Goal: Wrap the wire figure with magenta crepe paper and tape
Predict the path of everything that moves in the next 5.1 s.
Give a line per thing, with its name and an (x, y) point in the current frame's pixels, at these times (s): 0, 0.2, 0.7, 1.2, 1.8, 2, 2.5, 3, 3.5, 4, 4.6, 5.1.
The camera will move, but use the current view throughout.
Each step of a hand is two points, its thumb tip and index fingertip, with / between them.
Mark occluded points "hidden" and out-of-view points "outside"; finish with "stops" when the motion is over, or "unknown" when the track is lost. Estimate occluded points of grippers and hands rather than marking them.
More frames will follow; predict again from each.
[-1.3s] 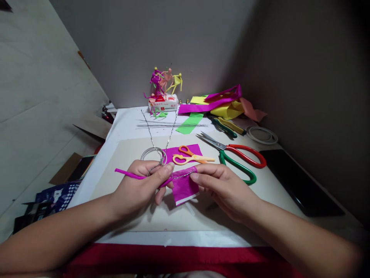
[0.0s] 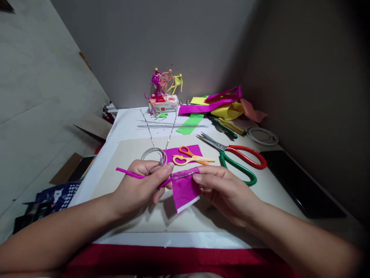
twisted wire figure with magenta arm: (160, 163) (160, 163) (160, 163) (164, 167) (169, 170) (169, 170) (171, 175) (168, 171) (163, 168) (161, 166) stops
magenta crepe paper piece with white tape edge: (185, 190) (186, 190) (185, 188) (185, 195) (188, 197) (188, 197) (189, 198) (187, 195) (184, 194) (185, 195) (184, 192) (185, 196)
left hand: (170, 167)/(167, 192) (171, 167)/(161, 196) (171, 166)/(159, 196) (176, 171)/(160, 203) (179, 170)/(166, 208) (178, 170)/(166, 209) (181, 176)/(166, 213) (176, 172)/(162, 209) (174, 170)/(161, 206) (172, 167)/(160, 202) (172, 167)/(159, 201) (172, 166)/(160, 199)
right hand: (193, 177)/(193, 180) (194, 176)/(194, 181) (194, 177)/(195, 183) (189, 184)/(184, 178) (186, 186)/(184, 182) (186, 186)/(185, 183) (188, 188)/(184, 187) (186, 189)/(182, 184) (188, 197)/(182, 176) (187, 190)/(182, 181) (186, 185)/(181, 183) (185, 185)/(180, 179)

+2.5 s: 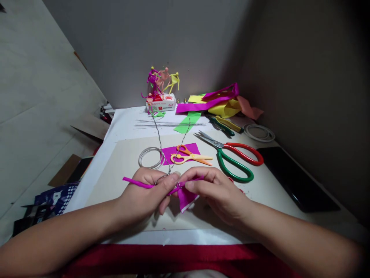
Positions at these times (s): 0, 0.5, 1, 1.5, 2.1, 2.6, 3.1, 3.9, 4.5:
twisted wire figure with magenta arm: (168, 175) (164, 171) (160, 168) (158, 166) (157, 165) (157, 165) (158, 165) stops
magenta crepe paper piece with white tape edge: (186, 197) (184, 194) (181, 193) (182, 194) (181, 191) (182, 195) (182, 194) (184, 190) (184, 188)
left hand: (177, 175)/(163, 212) (173, 171)/(159, 208) (170, 169)/(158, 206) (168, 167)/(157, 201) (168, 166)/(156, 200) (168, 166)/(157, 198) (167, 167)/(155, 199) (169, 166)/(177, 169) (172, 167)/(180, 161)
right hand: (184, 186)/(181, 186) (182, 188)/(179, 183) (184, 196)/(178, 175) (184, 188)/(179, 180) (182, 184)/(178, 182) (182, 184)/(177, 178) (182, 183)/(175, 176) (184, 178)/(177, 168) (184, 177)/(179, 171)

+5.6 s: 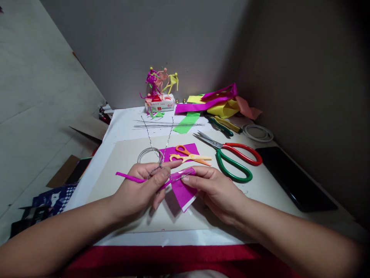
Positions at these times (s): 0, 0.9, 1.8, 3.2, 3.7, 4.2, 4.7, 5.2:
twisted wire figure with magenta arm: (160, 166) (159, 164) (163, 170) (163, 171) (163, 173) (162, 174) (161, 172) (155, 167)
magenta crepe paper piece with white tape edge: (183, 191) (183, 189) (182, 197) (181, 200) (174, 202) (177, 204) (176, 205) (177, 191)
left hand: (171, 168)/(179, 162) (168, 163)/(159, 197) (174, 172)/(158, 210) (174, 171)/(163, 203) (173, 174)/(156, 205) (177, 179)/(157, 204) (176, 191)/(163, 199) (170, 181)/(162, 189)
right hand: (183, 179)/(179, 174) (183, 178)/(177, 168) (180, 188)/(179, 183) (189, 190)/(172, 190) (190, 207)/(166, 198) (192, 204)/(173, 201) (192, 206)/(177, 203) (184, 188)/(184, 177)

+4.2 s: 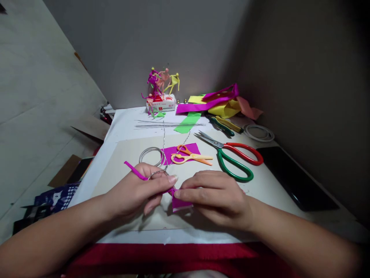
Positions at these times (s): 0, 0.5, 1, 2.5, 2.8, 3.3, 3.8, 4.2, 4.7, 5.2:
twisted wire figure with magenta arm: (165, 172) (164, 171) (157, 166) (159, 167) (163, 173) (170, 179) (175, 193) (181, 198) (186, 206) (191, 215)
magenta crepe paper piece with white tape edge: (180, 202) (179, 203) (180, 189) (190, 198) (190, 195) (189, 186) (191, 185) (191, 186) (190, 191) (188, 191)
left hand: (179, 177)/(160, 202) (178, 189)/(166, 197) (173, 179)/(165, 188) (171, 180)/(164, 203) (172, 188)/(172, 205) (170, 194)/(171, 209) (172, 199)/(168, 211) (172, 204)/(176, 212) (176, 212)/(187, 161) (186, 218)/(204, 197)
right hand: (194, 202)/(176, 199) (194, 204)/(180, 201) (187, 186)/(186, 175) (192, 191)/(180, 185) (193, 194)/(180, 193) (182, 191)/(179, 194) (179, 192)/(188, 198) (180, 206)/(192, 205) (182, 212)/(182, 211) (180, 216)/(179, 201)

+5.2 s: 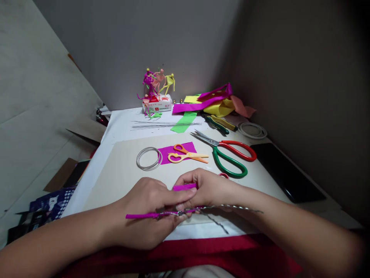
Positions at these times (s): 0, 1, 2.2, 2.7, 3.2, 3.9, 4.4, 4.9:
twisted wire figure with magenta arm: (188, 211) (156, 158) (165, 167) (169, 175) (176, 179) (185, 199) (189, 203) (162, 164)
magenta crepe paper piece with white tape edge: (184, 188) (182, 182) (188, 179) (184, 176) (185, 174) (182, 182) (181, 184) (183, 176)
left hand: (182, 214)/(200, 193) (170, 169)/(152, 189) (173, 182)/(168, 203) (176, 195)/(168, 208) (179, 188)/(178, 158) (173, 199)/(181, 201) (173, 202)/(182, 203) (172, 176)/(166, 183)
right hand: (177, 212)/(176, 198) (192, 164)/(181, 159) (187, 181)/(189, 182) (178, 186)/(183, 189) (182, 184)/(194, 188) (180, 194)/(183, 199) (177, 189)/(185, 200) (185, 176)/(179, 177)

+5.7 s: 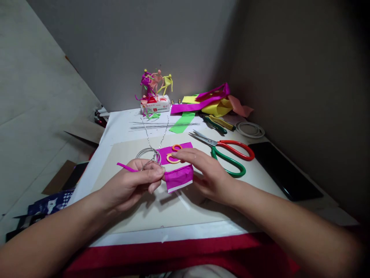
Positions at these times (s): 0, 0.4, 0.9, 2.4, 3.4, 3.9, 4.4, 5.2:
twisted wire figure with magenta arm: (155, 158) (158, 166) (162, 173) (176, 199) (157, 159) (161, 165) (166, 175) (181, 201)
magenta crepe paper piece with white tape edge: (179, 178) (185, 192) (189, 184) (185, 192) (182, 178) (184, 175) (186, 176) (184, 180)
left hand: (167, 172)/(158, 182) (171, 179)/(161, 194) (175, 189)/(172, 192) (176, 204)/(177, 209) (170, 171)/(154, 186) (173, 178)/(167, 189) (173, 186)/(168, 192) (170, 199)/(185, 190)
right hand: (191, 174)/(174, 157) (192, 189)/(177, 186) (189, 180)/(181, 182) (177, 178)/(176, 176) (190, 176)/(178, 165) (184, 176)/(184, 180) (177, 179)/(184, 183) (177, 186)/(184, 188)

